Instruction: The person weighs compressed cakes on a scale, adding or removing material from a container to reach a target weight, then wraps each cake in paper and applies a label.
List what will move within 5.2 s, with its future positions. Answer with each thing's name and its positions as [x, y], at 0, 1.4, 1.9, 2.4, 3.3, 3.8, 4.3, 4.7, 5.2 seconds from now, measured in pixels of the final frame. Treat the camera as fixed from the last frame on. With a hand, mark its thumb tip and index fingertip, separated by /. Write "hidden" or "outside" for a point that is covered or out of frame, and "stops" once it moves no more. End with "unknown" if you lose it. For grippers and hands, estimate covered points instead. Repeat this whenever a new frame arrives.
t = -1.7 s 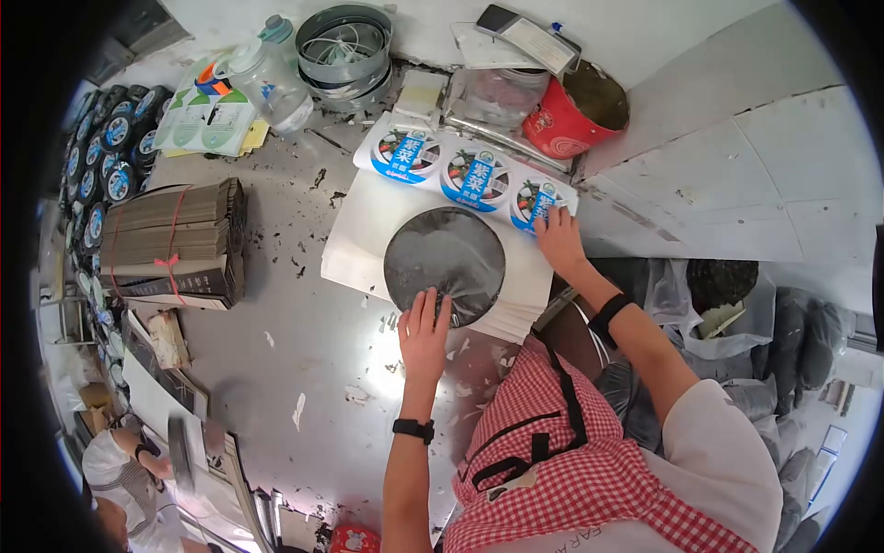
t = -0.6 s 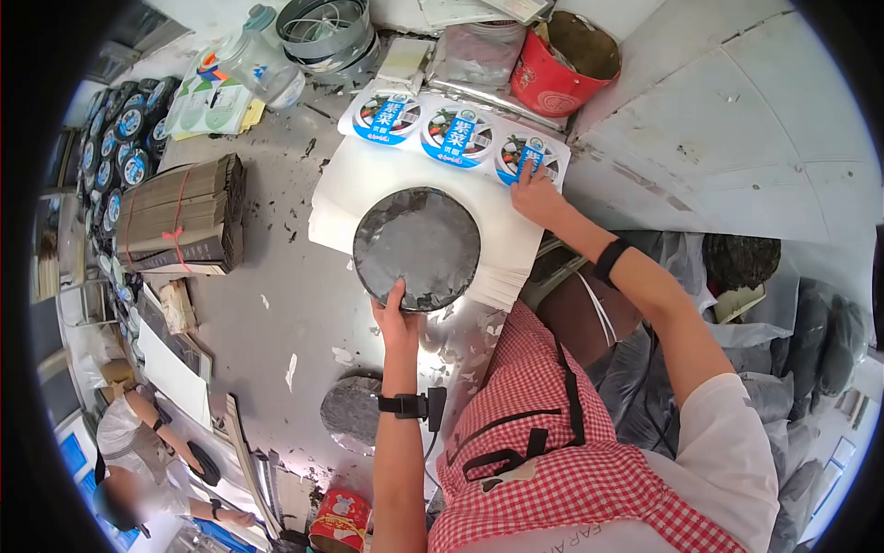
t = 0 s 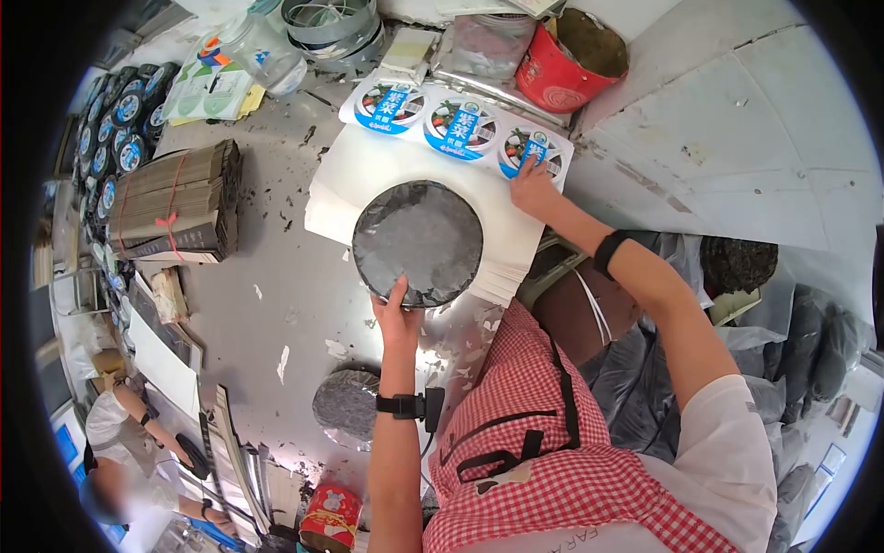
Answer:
plastic-wrapped round seaweed cake: [417, 245] [421, 261] [416, 340] hidden hidden hidden hidden hidden hidden
plastic-wrapped round seaweed cake: [351, 406] [351, 406] [351, 406] [351, 406] [397, 158] [366, 271] [377, 376] [88, 230] [399, 212]
round blue and white label: [530, 155] hidden [407, 343] hidden hidden hidden hidden hidden hidden
round blue and white label: [460, 129] [460, 129] [460, 129] [460, 129] [406, 184] [350, 251] [377, 368] [385, 285] [398, 207]
left hand: [404, 280]/[386, 267] [401, 304]/[379, 281] [386, 390]/[373, 350] [187, 389]/[166, 370] [339, 201]/[346, 187] [351, 314]/[344, 289] [313, 356]/[320, 350] [128, 263]/[146, 197] [359, 248]/[346, 248]
right hand: [523, 184]/[529, 173] [544, 228]/[533, 202] [405, 378]/[369, 346] [462, 148]/[468, 143] [496, 98]/[497, 94] [407, 277]/[378, 254] [415, 286]/[398, 253] [429, 280]/[411, 254] [468, 288]/[460, 275]

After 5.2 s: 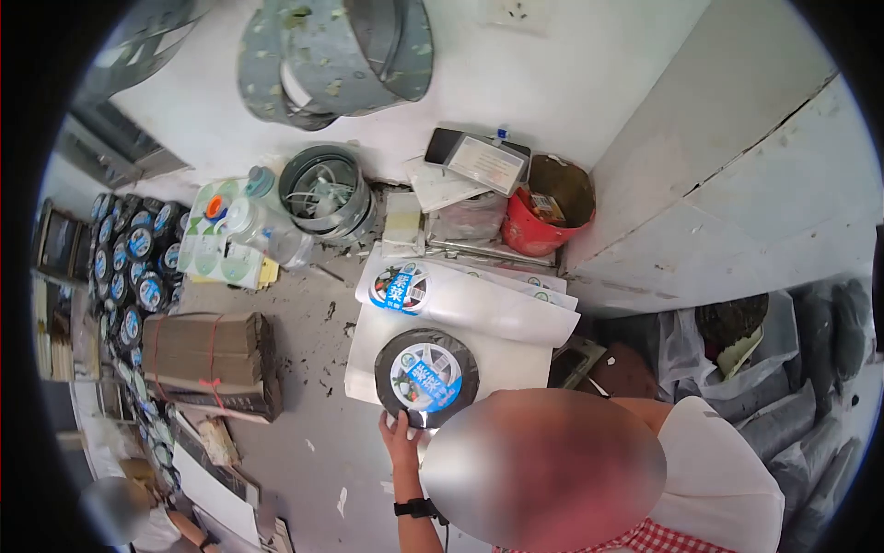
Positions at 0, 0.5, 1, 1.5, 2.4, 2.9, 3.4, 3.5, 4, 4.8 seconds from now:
left hand: [400, 414]/[387, 410] outside outside outside outside outside outside outside unknown
right hand: [496, 432]/[487, 423] [516, 498]/[508, 492] outside outside outside outside outside outside outside unknown

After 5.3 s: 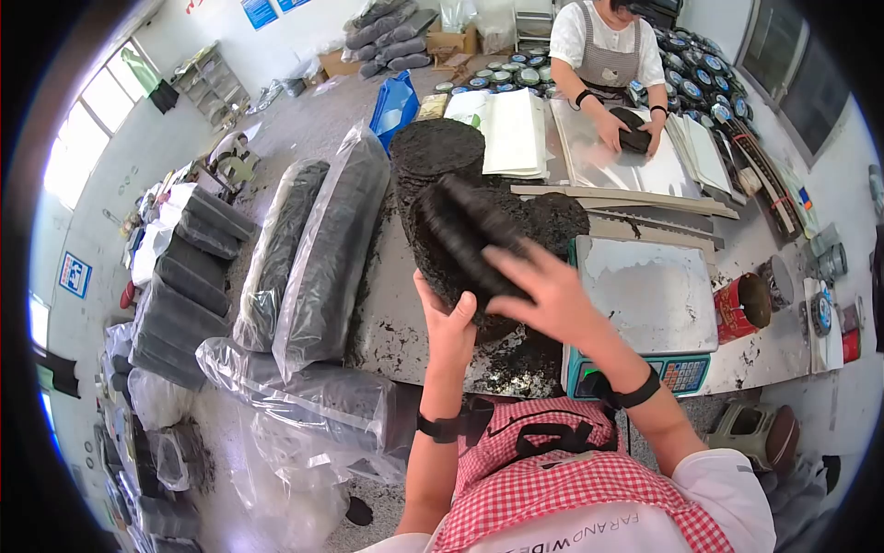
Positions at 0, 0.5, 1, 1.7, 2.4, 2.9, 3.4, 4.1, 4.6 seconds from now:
stack of dark seaweed discs: [472, 242] [564, 233] [663, 280] stops
dark seaweed disc: hidden hidden [608, 276] [639, 295] [650, 279] [650, 279] [650, 279] [670, 239] [667, 277]
left hand: [469, 292]/[429, 255] [555, 297]/[582, 264] [599, 299]/[588, 275] [631, 309]/[619, 292] [496, 311]/[511, 252] [450, 268]/[415, 235] [449, 259]/[414, 247] [542, 319]/[547, 313] [542, 304]/[530, 276]
right hand: [505, 294]/[502, 246] [641, 253]/[638, 235] [700, 277]/[707, 260] [697, 272]/[695, 272] [747, 339]/[750, 339] [734, 322]/[745, 308] [756, 300]/[766, 286] [703, 303]/[707, 279] [729, 327]/[739, 307]

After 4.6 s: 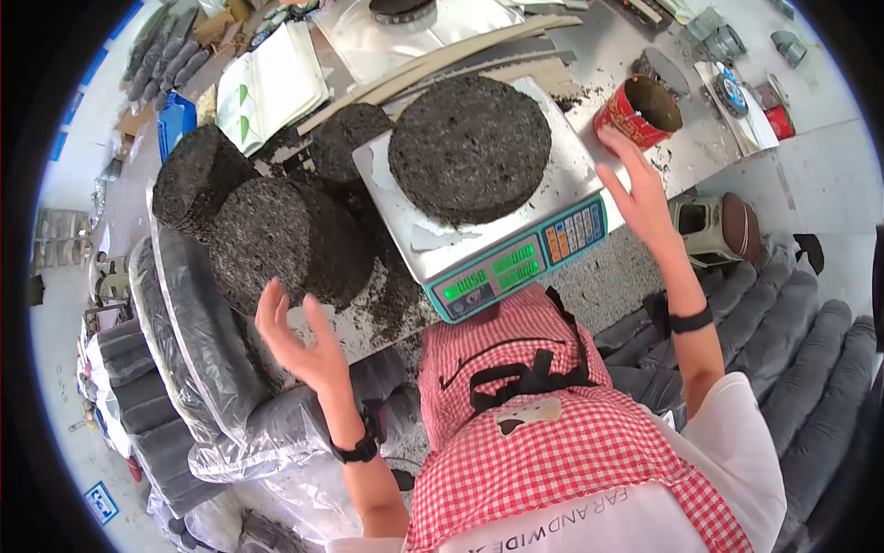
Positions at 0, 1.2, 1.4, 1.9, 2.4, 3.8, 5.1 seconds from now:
stack of dark seaweed discs: [470, 152] [508, 119] [499, 82] [441, 85] stops
stack of dark seaweed discs: hidden hidden hidden hidden [259, 262] [294, 135] [471, 149]
dark seaweed disc: hidden hidden hidden hidden hidden [229, 273] [453, 69]
left hand: [306, 296]/[270, 282] [479, 181]/[395, 123] [468, 144]/[390, 90] [249, 290]/[257, 305] [245, 291]/[238, 300] [208, 323]/[206, 299] [237, 310]/[221, 295]
right hand: [599, 167]/[604, 134] [560, 140]/[544, 66] [542, 100]/[537, 56] [466, 82]/[464, 82] [554, 51]/[563, 32] [276, 160]/[268, 117] [484, 118]/[485, 94]

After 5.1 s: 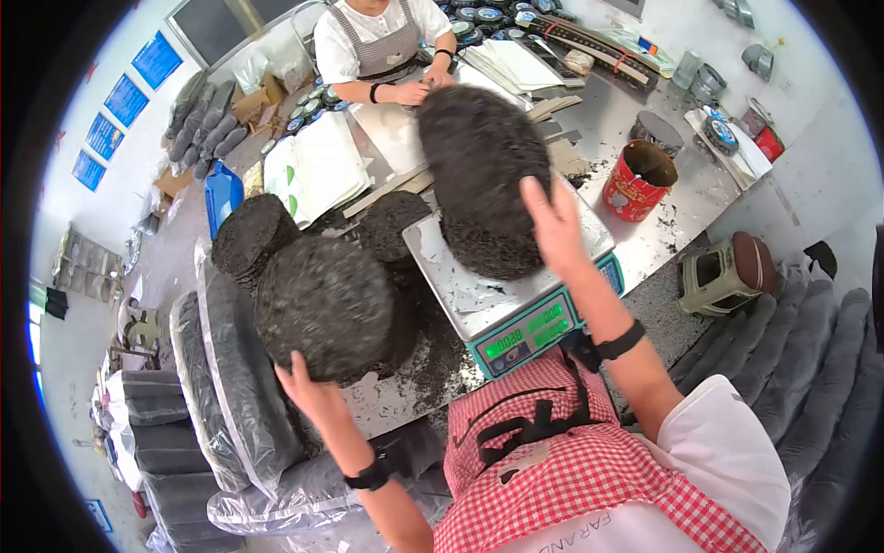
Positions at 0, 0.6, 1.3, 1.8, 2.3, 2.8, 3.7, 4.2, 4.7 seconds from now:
stack of dark seaweed discs: [493, 242] [493, 242] [493, 242] [493, 242] [493, 242] [493, 242] [493, 242] [493, 242] [499, 205]
dark seaweed disc: [483, 159] [504, 217] [504, 217] [224, 301] hidden hidden hidden hidden hidden
dark seaweed disc: hidden hidden hidden hidden [506, 206] [503, 212] [495, 223] [436, 195] [494, 206]
left hand: [300, 351]/[283, 338] [312, 354]/[276, 350] [451, 273]/[403, 231] [247, 333]/[239, 325] [492, 201]/[476, 176] [495, 211]/[484, 188] [434, 251]/[427, 247] [408, 233]/[385, 224] [457, 230]/[416, 223]
right hand: [510, 193]/[509, 176] [612, 247]/[616, 212] [573, 209]/[571, 170] [555, 209]/[552, 181] [522, 175]/[526, 166] [610, 174]/[606, 175] [507, 271]/[513, 231] [559, 196]/[559, 205] [533, 195]/[534, 166]

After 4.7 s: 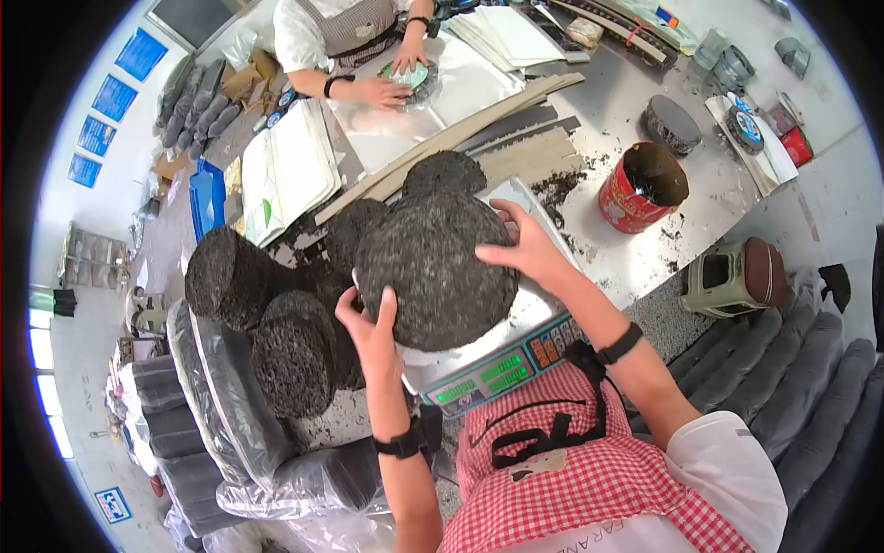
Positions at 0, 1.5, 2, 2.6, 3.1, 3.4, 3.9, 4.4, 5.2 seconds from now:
stack of dark seaweed discs: [437, 271] [532, 155] stops
stack of dark seaweed discs: hidden [285, 367] [294, 361] [364, 312] [470, 277] stops
dark seaweed disc: hidden hidden hidden [288, 365] [288, 365] [291, 369] [265, 411] [317, 402] [409, 373]
left hand: [392, 298]/[351, 284] [274, 409]/[267, 384] [281, 412]/[272, 391] [367, 400]/[364, 377] [345, 390]/[316, 358] [338, 385]/[310, 359] [266, 456]/[264, 427] [308, 443]/[298, 413] [309, 373]/[340, 339]
right hand: [480, 256]/[493, 203] [334, 432]/[286, 376] [306, 373]/[303, 336] [383, 359]/[377, 332] [473, 360]/[463, 313] [475, 362]/[468, 315] [351, 473]/[320, 444] [397, 390]/[403, 365] [494, 346]/[474, 346]

